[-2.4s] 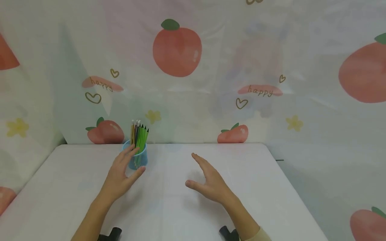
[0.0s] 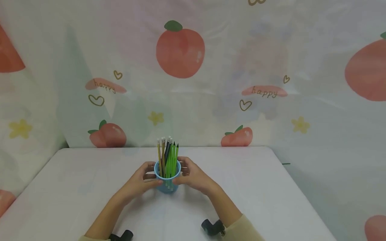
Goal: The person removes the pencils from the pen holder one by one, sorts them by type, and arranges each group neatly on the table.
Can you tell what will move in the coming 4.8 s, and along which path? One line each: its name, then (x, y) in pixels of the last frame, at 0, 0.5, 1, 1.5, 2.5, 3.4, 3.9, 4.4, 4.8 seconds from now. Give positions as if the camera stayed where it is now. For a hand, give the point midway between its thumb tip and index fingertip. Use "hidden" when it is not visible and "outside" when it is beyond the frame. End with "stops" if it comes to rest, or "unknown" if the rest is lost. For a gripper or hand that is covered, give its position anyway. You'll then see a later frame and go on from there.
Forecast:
blue pen holder: (168, 177) (173, 180) (179, 183) stops
green pencil: hidden hidden hidden (189, 169) (192, 167) (201, 157) (206, 161) (201, 171) (200, 177)
left hand: (168, 171) (175, 174) (180, 178) stops
right hand: (181, 168) (187, 171) (193, 175) (197, 172) (199, 164) (209, 147) (213, 150) (207, 159) (205, 165)

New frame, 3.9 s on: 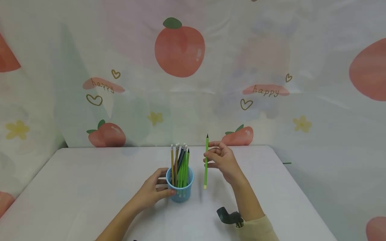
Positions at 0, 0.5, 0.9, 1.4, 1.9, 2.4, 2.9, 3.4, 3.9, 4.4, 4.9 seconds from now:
green pencil: (206, 161) (201, 171) (200, 178) (201, 183) (201, 186) stops
right hand: (213, 150) (207, 159) (205, 165) (205, 169) (204, 173) (204, 173) (198, 162) stops

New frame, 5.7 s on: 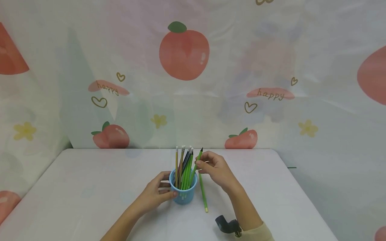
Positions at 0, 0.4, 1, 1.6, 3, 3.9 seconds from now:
green pencil: (195, 168) (196, 166) (202, 162) (206, 159) (209, 171) (208, 183)
right hand: (203, 161) (205, 159) (211, 153) (216, 151) (216, 159) (212, 169)

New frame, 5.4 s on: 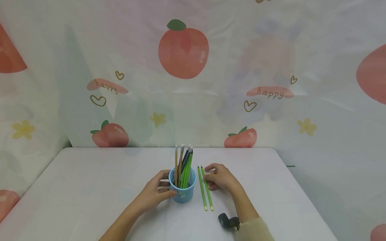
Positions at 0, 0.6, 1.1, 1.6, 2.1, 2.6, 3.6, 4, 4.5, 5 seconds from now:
green pencil: hidden hidden (189, 170) (189, 170) (191, 170) (194, 169) (199, 164) (202, 162) (206, 161) (209, 166)
right hand: (211, 173) (204, 164) (199, 163) (197, 166) (198, 166) (202, 164) (207, 159) (211, 157) (214, 154) (215, 155)

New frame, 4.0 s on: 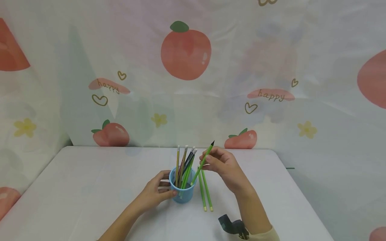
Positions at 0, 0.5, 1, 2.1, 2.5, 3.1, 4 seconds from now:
green pencil: (203, 163) (207, 163) (209, 167) (211, 176) (212, 178) (212, 184) (209, 188)
right hand: (211, 158) (215, 156) (216, 156) (215, 163) (215, 165) (214, 170) (213, 172)

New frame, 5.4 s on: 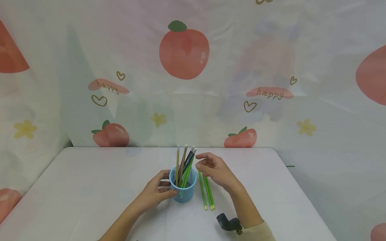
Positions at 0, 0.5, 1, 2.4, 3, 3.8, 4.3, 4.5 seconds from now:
green pencil: (189, 170) (189, 170) (190, 170) (201, 164) (206, 160) (210, 160) (214, 162) (214, 163)
right hand: (203, 162) (199, 163) (199, 164) (213, 155) (218, 152) (223, 150) stops

